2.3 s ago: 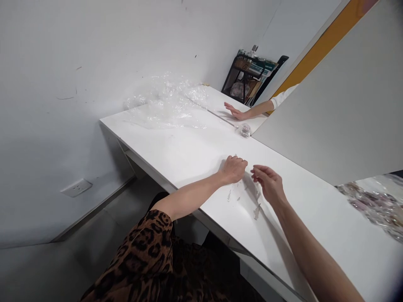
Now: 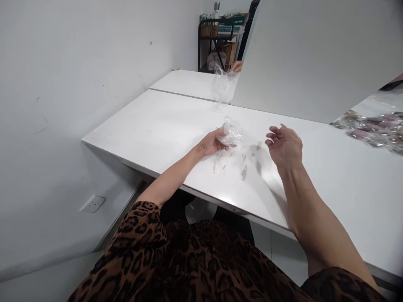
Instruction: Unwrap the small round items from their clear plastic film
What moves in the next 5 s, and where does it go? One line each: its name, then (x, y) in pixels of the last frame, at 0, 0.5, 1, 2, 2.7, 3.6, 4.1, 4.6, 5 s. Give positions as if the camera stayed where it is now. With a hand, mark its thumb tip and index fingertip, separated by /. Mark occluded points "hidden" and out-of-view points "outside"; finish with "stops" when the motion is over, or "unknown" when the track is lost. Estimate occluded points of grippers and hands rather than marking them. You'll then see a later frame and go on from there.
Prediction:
clear plastic film: (232, 134) (239, 145) (239, 137) (235, 136) (225, 128) (238, 131) (245, 148) (240, 155) (237, 172)
small round items in a bunch: (229, 136) (234, 147) (229, 138) (224, 138) (219, 133) (226, 127) (234, 143) (237, 149) (256, 138)
left hand: (230, 133)/(231, 132) (241, 134)/(240, 138) (229, 131)/(235, 130) (228, 123)/(227, 129) (212, 118)/(213, 126) (229, 126)/(223, 120) (236, 139)/(238, 131) (236, 138)/(240, 137) (236, 147)/(243, 136)
right hand: (274, 122)/(277, 130) (248, 135)/(248, 137) (284, 124)/(279, 131) (244, 141)/(250, 138) (245, 139)/(253, 129) (271, 130)/(283, 122) (247, 139)/(253, 141) (244, 140)/(253, 144) (273, 123)/(274, 131)

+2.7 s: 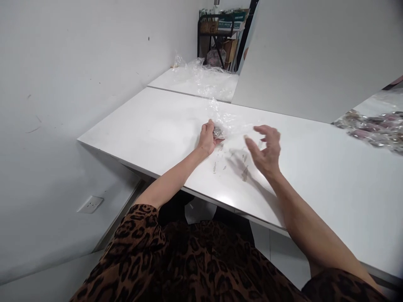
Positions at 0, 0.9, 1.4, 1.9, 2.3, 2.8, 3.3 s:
clear plastic film: (225, 128) (239, 131) (246, 149) (240, 157) (238, 173) (241, 174) (243, 184)
small round items in a bunch: (219, 133) (226, 127) (235, 144) (237, 149) (256, 138) (243, 139) (246, 138)
left hand: (212, 118)/(213, 125) (229, 125)/(223, 119) (236, 139)/(238, 131) (237, 138)/(240, 137) (236, 147)/(244, 136) (242, 147)/(232, 133) (242, 140)/(236, 134)
right hand: (245, 139)/(253, 129) (273, 129)/(285, 122) (248, 139)/(254, 141) (245, 140)/(254, 144) (275, 122)/(275, 130) (244, 139)/(252, 135) (259, 134)/(257, 136)

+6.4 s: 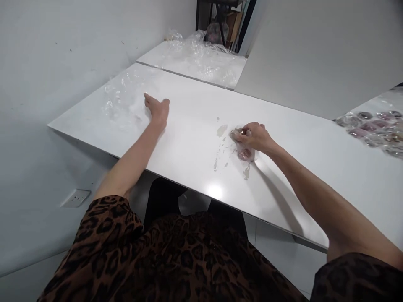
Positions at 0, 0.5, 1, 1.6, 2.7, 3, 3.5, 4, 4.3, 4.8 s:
small round items in a bunch: (239, 136) (242, 155) (226, 157) (254, 150) (253, 150) (249, 149) (292, 147) hidden hidden hidden
left hand: (169, 97)/(148, 88) (178, 108)/(163, 86) (178, 109)/(166, 87) (236, 158)/(232, 152) (235, 176)/(238, 170) (241, 125)/(244, 135) (251, 120)/(256, 129) (252, 118)/(253, 129) (246, 121)/(251, 128) (236, 118)/(239, 120)
right hand: (232, 138)/(243, 134) (236, 158)/(247, 159) (226, 166)/(226, 157) (251, 154)/(256, 150) (253, 150)/(255, 149) (258, 145)/(257, 151) (292, 139)/(290, 143) (310, 126)/(322, 126) (272, 115)/(275, 115) (230, 98)/(229, 86)

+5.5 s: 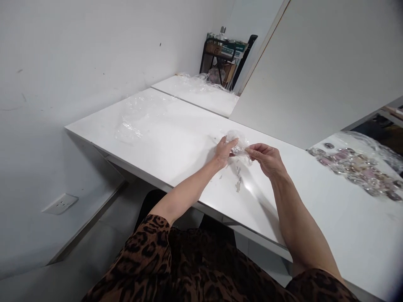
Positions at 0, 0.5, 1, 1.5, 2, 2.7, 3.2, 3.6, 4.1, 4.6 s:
clear plastic film: (237, 144) (245, 153) (244, 153) (253, 155) (249, 144) (245, 148) (259, 152) (238, 143) (254, 169) (265, 167)
small round items in a bunch: (236, 148) (238, 154) (236, 151) (239, 154) (237, 150) (235, 151) (230, 145) (226, 141) (243, 162) (249, 165)
left hand: (241, 138)/(235, 137) (242, 148)/(237, 143) (235, 150)/(235, 143) (242, 154)/(242, 149) (240, 146)/(236, 144) (242, 143)/(236, 145) unknown
right hand: (245, 151)/(248, 151) (273, 141)/(269, 143) (251, 153)/(256, 156) (292, 139)/(275, 139) (253, 146)/(252, 148) (247, 150)/(249, 141) (228, 176)/(222, 174) (253, 143)/(247, 156) (275, 139)/(276, 148) (314, 121)/(293, 128)

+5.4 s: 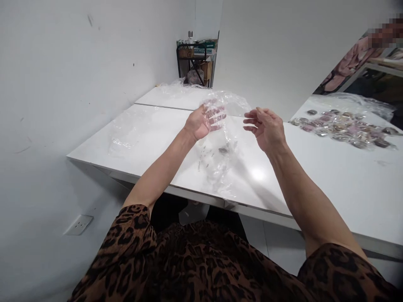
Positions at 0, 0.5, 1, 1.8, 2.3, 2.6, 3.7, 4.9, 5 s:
clear plastic film: (222, 134) (242, 66) (185, 63) (151, 136) (162, 141) (190, 153) hidden (140, 111) (140, 111)
small round items in a bunch: (224, 149) (224, 149) (231, 150) (241, 151) hidden hidden hidden hidden hidden
clear plastic film: hidden hidden hidden hidden hidden hidden (189, 111) (202, 107) (204, 110)
left hand: (207, 99)/(212, 99) (207, 30)/(234, 17) (109, 45)/(134, 26) (113, 115)/(124, 111) (134, 120)/(142, 116) (164, 119)/(175, 113) unknown
right hand: (256, 104)/(253, 114) (243, 140)/(245, 141) unknown

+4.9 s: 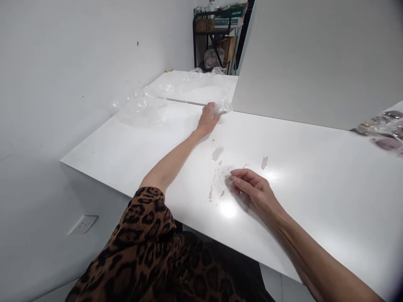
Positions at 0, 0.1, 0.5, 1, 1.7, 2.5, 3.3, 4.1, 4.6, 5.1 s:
clear plastic film: (222, 107) (225, 114) (252, 163) (252, 169) (264, 178) (243, 180) (263, 193) (268, 224) (264, 219) (268, 271)
small round items in a bunch: (220, 109) (223, 115) (242, 156) (260, 156) (269, 153) (246, 160) (256, 171) (274, 154) (262, 163) (249, 161)
right hand: (234, 177)/(232, 174) (240, 170)/(240, 165) (251, 164)/(255, 157) (274, 148)/(274, 160) (262, 168)/(261, 175) (258, 162)/(259, 157) (250, 165)/(257, 154) (283, 149)/(290, 154) (282, 152)/(270, 157) (263, 164)/(264, 158)

